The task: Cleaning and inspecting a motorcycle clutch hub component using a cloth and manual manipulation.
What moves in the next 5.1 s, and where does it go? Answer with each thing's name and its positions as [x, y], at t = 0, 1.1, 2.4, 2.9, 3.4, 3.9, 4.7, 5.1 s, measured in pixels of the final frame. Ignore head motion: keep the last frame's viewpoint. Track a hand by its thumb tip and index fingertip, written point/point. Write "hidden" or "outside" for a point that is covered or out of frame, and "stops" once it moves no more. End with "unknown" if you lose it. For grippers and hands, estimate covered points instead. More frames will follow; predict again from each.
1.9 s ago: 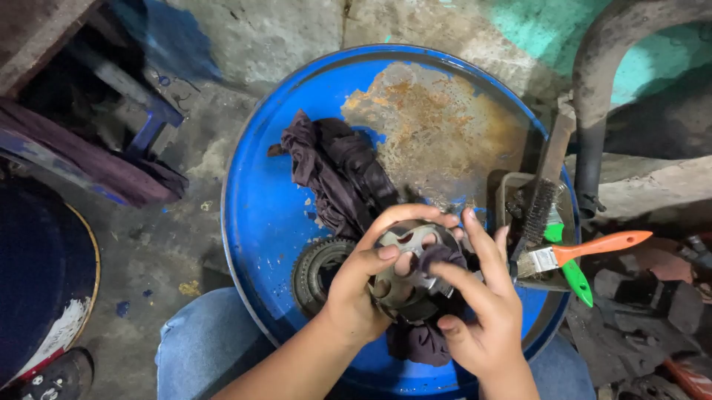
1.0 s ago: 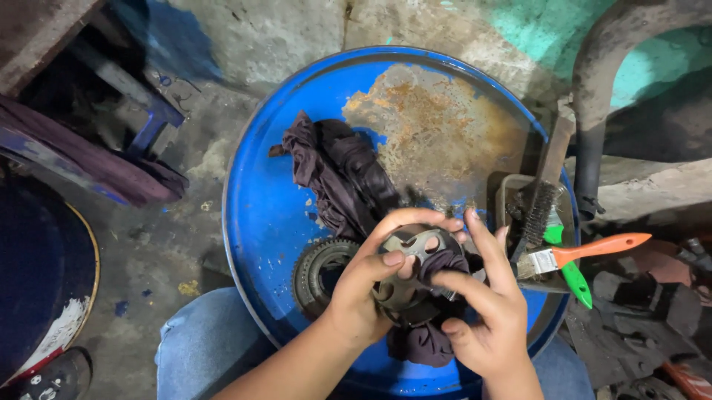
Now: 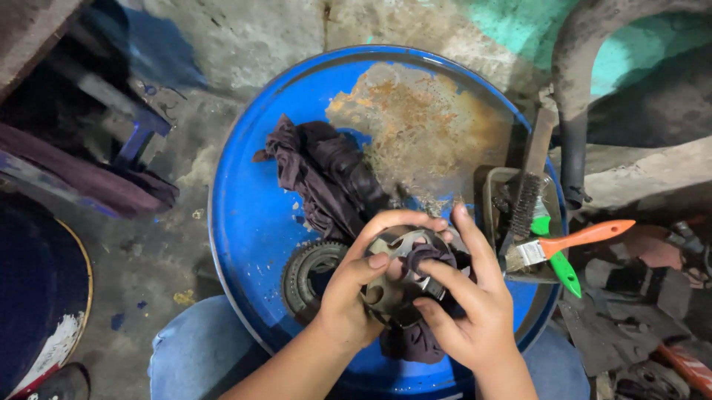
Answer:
left hand: [389, 256]/[426, 221] [395, 259]/[432, 226] [384, 256]/[424, 220] [382, 258]/[425, 219] [380, 257]/[424, 220] [382, 253]/[422, 218] [385, 250]/[426, 215] [378, 247]/[419, 216]
right hand: [421, 299]/[418, 266] [423, 308]/[420, 263] [423, 316]/[419, 263] [427, 322]/[418, 267] [429, 327]/[416, 277] [427, 319]/[420, 261] [434, 320]/[423, 262] [427, 317]/[415, 278]

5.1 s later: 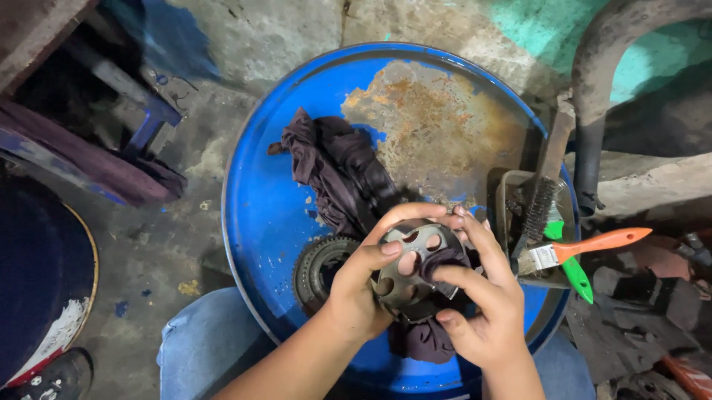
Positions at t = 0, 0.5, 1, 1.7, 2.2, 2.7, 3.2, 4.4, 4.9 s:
right hand: [444, 317]/[430, 277] [446, 314]/[432, 276] [441, 311]/[430, 268] [436, 310]/[428, 278] [432, 306]/[434, 255] [438, 309]/[433, 280] [430, 305]/[433, 261] [432, 299]/[428, 275] [436, 298]/[431, 282]

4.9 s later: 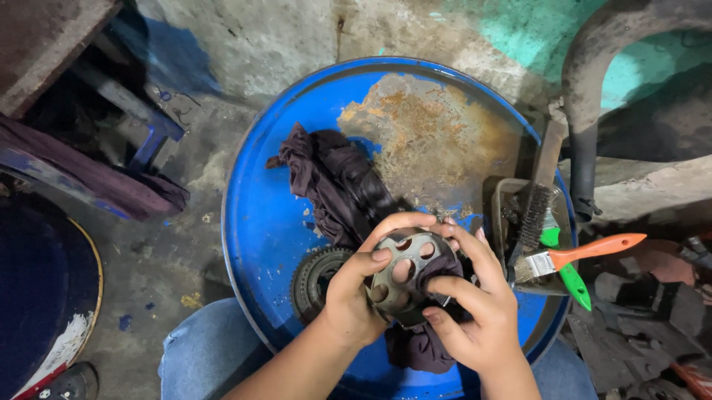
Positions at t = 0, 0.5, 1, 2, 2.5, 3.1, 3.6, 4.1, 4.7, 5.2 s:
small dark cloth scrap: [437, 274] [430, 260] [431, 262] [433, 265] [434, 266] [429, 259] [436, 271] [427, 260] [430, 264] [430, 249]
right hand: [429, 306]/[425, 291] [422, 308]/[426, 265] [423, 307]/[424, 267] [425, 306]/[425, 272] [427, 310]/[421, 276] [422, 307]/[425, 264] [425, 305]/[423, 285] [420, 304]/[425, 264] [424, 306]/[425, 268] [420, 303]/[430, 254]

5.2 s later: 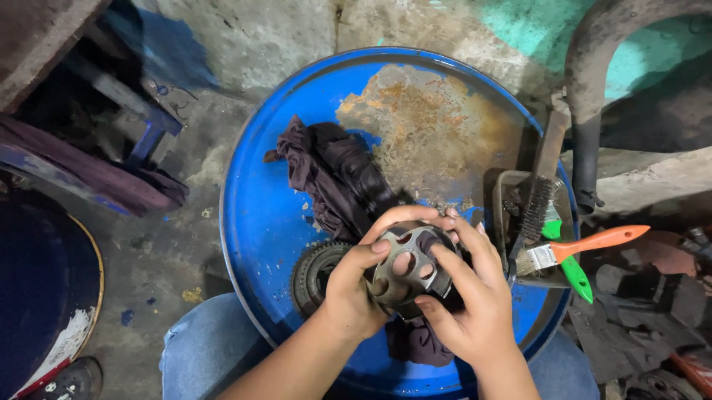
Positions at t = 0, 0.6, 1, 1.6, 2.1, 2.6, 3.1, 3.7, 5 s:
perforated metal clutch hub: [414, 269] [415, 270] [415, 261] [462, 265] [489, 256] [483, 258] [474, 262] [437, 266] [441, 276]
small dark cloth scrap: [431, 243] [431, 245] [445, 241] [499, 249] [513, 240] [510, 243] [503, 246] [455, 245] [462, 248]
left hand: [388, 240]/[434, 216] [397, 240]/[440, 221] [385, 210]/[421, 197] [348, 202]/[338, 155] [384, 213]/[375, 161] [383, 216]/[377, 169] [360, 207]/[363, 180] [402, 243]/[450, 198] [428, 264]/[465, 222]
right hand: [421, 298]/[431, 248] [419, 294]/[431, 248] [396, 308]/[437, 240] [440, 318]/[494, 249] [470, 314]/[524, 246] [464, 314]/[522, 249] [455, 319]/[507, 251] [407, 310]/[453, 249] [450, 306]/[457, 245]

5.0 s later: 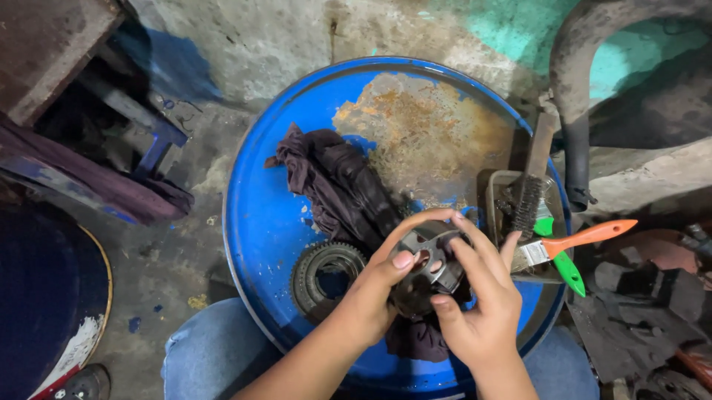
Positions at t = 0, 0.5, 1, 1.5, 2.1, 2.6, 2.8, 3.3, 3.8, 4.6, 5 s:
perforated metal clutch hub: [428, 268] [421, 267] [422, 267] [424, 270] [421, 267] [423, 268] [420, 266] [423, 266] [419, 277] [413, 338] [418, 355]
small dark cloth scrap: [448, 241] [434, 249] [446, 241] [445, 247] [441, 247] [447, 243] [434, 247] [442, 246] [438, 250] [426, 322] [445, 336]
left hand: [412, 254]/[451, 216] [406, 249]/[449, 213] [405, 254]/[447, 215] [409, 254]/[450, 216] [406, 251]/[447, 215] [406, 253]/[451, 215] [403, 250]/[446, 213] [406, 246]/[450, 213] [396, 252]/[443, 226] [388, 305]/[432, 284] [396, 327]/[436, 312]
right hand: [438, 296]/[445, 240] [432, 298]/[431, 257] [425, 292]/[442, 235] [426, 293]/[439, 250] [419, 293]/[436, 249] [426, 285]/[443, 244] [419, 291]/[432, 251] [421, 287]/[438, 249] [424, 295]/[435, 253] [415, 369]/[416, 326] [456, 377]/[443, 341]

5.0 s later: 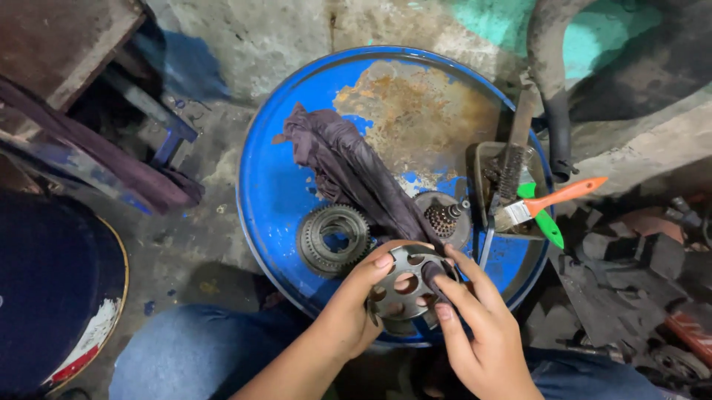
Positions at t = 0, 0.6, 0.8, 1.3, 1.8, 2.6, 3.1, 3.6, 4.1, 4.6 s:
perforated metal clutch hub: [409, 287] [404, 280] [402, 277] [398, 265] [401, 259] [397, 261] [401, 265] [399, 264] [400, 262] [406, 268]
small dark cloth scrap: [434, 272] [430, 272] [431, 271] [427, 273] [411, 260] [418, 259] [423, 265] stops
left hand: [389, 258]/[424, 250] [383, 255]/[410, 238] [381, 250]/[414, 235] [377, 255]/[402, 224] [388, 265]/[401, 226] [382, 255]/[400, 224] [387, 253]/[409, 227] [379, 248]/[406, 225] [379, 245]/[408, 225] [389, 248]/[421, 231]
right hand: [443, 305]/[432, 277] [436, 300]/[429, 277] [439, 294]/[433, 275] [435, 293]/[429, 273] [421, 290]/[409, 262] [430, 289]/[417, 259] [434, 286]/[422, 270] [430, 287]/[422, 263] [432, 287]/[423, 266] [435, 282]/[425, 268]

